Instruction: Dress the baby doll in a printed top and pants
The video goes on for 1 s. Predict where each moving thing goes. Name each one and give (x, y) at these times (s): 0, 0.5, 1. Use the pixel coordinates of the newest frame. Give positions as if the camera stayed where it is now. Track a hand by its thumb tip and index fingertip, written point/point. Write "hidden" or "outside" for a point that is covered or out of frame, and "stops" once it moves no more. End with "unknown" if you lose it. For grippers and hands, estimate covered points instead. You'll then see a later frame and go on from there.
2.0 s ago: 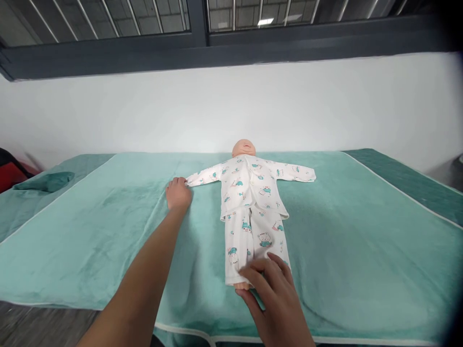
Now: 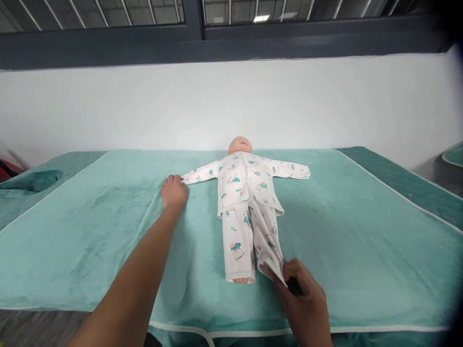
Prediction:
right hand: (274, 272)/(288, 289) (269, 271)/(262, 261) (276, 280)/(271, 291)

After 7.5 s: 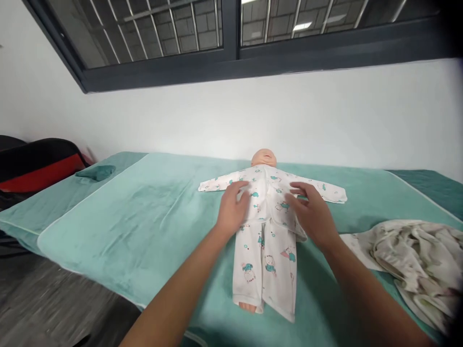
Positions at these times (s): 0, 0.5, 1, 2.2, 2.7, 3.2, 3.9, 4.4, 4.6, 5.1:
printed baby top: (266, 193) (267, 203) (267, 205) (267, 204) (267, 203) (266, 200) stops
left hand: (245, 192)/(249, 183) (261, 169)/(267, 165) (260, 169)/(266, 165) (260, 169)/(267, 164) (261, 170)/(266, 166) (262, 172)/(267, 174) (263, 177)/(268, 179) (262, 178)/(265, 178) (263, 177)/(265, 178) (263, 174)/(264, 176)
right hand: (287, 193)/(289, 184) (269, 168)/(267, 166) (267, 168)/(265, 168) (268, 166)/(266, 166) (270, 166)/(269, 167) (268, 170)/(268, 172) (269, 180)/(268, 177) (267, 178)/(266, 174) (266, 178)/(265, 174) (263, 175)/(262, 174)

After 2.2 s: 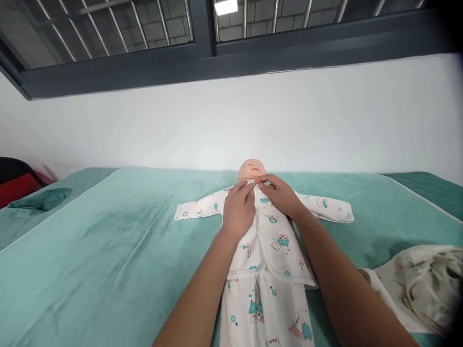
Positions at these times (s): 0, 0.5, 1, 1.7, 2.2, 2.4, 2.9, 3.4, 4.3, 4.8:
printed baby top: (263, 233) (263, 232) (261, 230) (261, 232) (260, 231) (260, 232) (260, 232) (262, 233) (262, 235) (241, 234)
left hand: (251, 191)/(259, 182) (251, 191)/(258, 184) (253, 195)/(259, 196) (256, 203)/(261, 203) (254, 203)/(258, 203) (255, 202)/(257, 203) (255, 199)/(257, 201) (259, 212)/(262, 211) (267, 228)/(258, 231) (235, 203)/(228, 207)
right hand: (260, 184)/(257, 184) (262, 184)/(261, 185) (261, 191)/(261, 193) (263, 207)/(262, 201) (260, 203)/(258, 197) (260, 203)/(258, 196) (254, 201)/(254, 199) (261, 209)/(267, 219) (272, 226)/(268, 223) (305, 218)/(313, 230)

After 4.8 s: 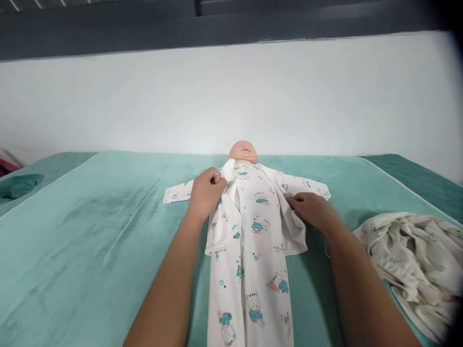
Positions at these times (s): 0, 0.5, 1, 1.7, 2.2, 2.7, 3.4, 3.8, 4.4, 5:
baby doll: (247, 210) (247, 210) (247, 210) (236, 210) (244, 209) (263, 207) (255, 210) (255, 200) (254, 189) (250, 202)
printed baby top: (229, 214) (202, 205) (208, 224) (201, 216) (202, 220) (214, 215) (208, 220) (209, 221) (208, 210) (305, 211)
left hand: (222, 183)/(215, 186) (184, 194)/(193, 186) (216, 178)/(220, 170) (203, 181)/(209, 175) (200, 181)/(206, 177) (194, 192)/(201, 186) (188, 188)/(185, 182) unknown
right hand: (289, 196)/(295, 207) (275, 191)/(262, 178) (272, 182)/(264, 169) (220, 180)/(218, 177) (211, 186)/(213, 183) (230, 170)/(231, 164) (227, 179)/(226, 169) (289, 190)/(282, 176) (294, 182)/(294, 178) (304, 180)/(299, 179)

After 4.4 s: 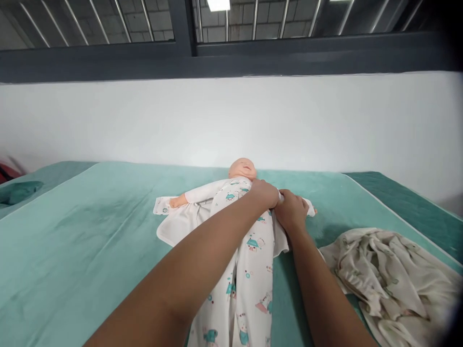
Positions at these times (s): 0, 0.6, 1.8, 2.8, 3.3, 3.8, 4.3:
baby doll: (240, 202) (236, 216) (222, 221) (225, 207) stops
printed baby top: (188, 222) (276, 226) (274, 220) stops
printed baby pants: (239, 275) (239, 275) (239, 275) (224, 280) (226, 284) (229, 281) (230, 290)
left hand: (269, 206)/(270, 204) (257, 198)/(264, 195) (241, 191)/(243, 186) (209, 209)/(203, 215) (201, 238)/(191, 234) (200, 224)/(190, 227) (208, 258)/(201, 249)
right hand: (277, 197)/(277, 193) (285, 196)/(282, 195) (296, 202)/(293, 188) (237, 210)/(249, 214) (247, 239)/(247, 232) (246, 224)/(255, 230) (247, 250)/(252, 245)

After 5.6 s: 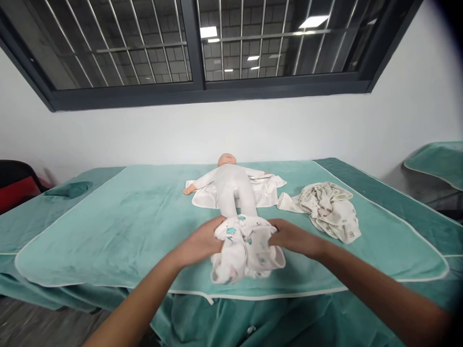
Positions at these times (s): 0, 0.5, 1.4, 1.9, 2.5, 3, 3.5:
baby doll: (232, 183) (232, 183) (232, 183) (232, 183) (234, 188) (206, 178) (166, 185)
printed baby pants: (246, 248) (226, 251) (204, 228) (178, 215) (184, 225) stops
left hand: (233, 244)/(237, 226) (209, 245)/(219, 236) (203, 182)/(192, 178) (156, 164)/(154, 169) (229, 194)/(231, 196) (196, 176)/(202, 181) (151, 190)/(150, 189)
right hand: (259, 241)/(254, 239) (259, 242)/(253, 223) (196, 172)/(209, 179) (182, 194)/(186, 200) (231, 166)/(237, 160) unknown

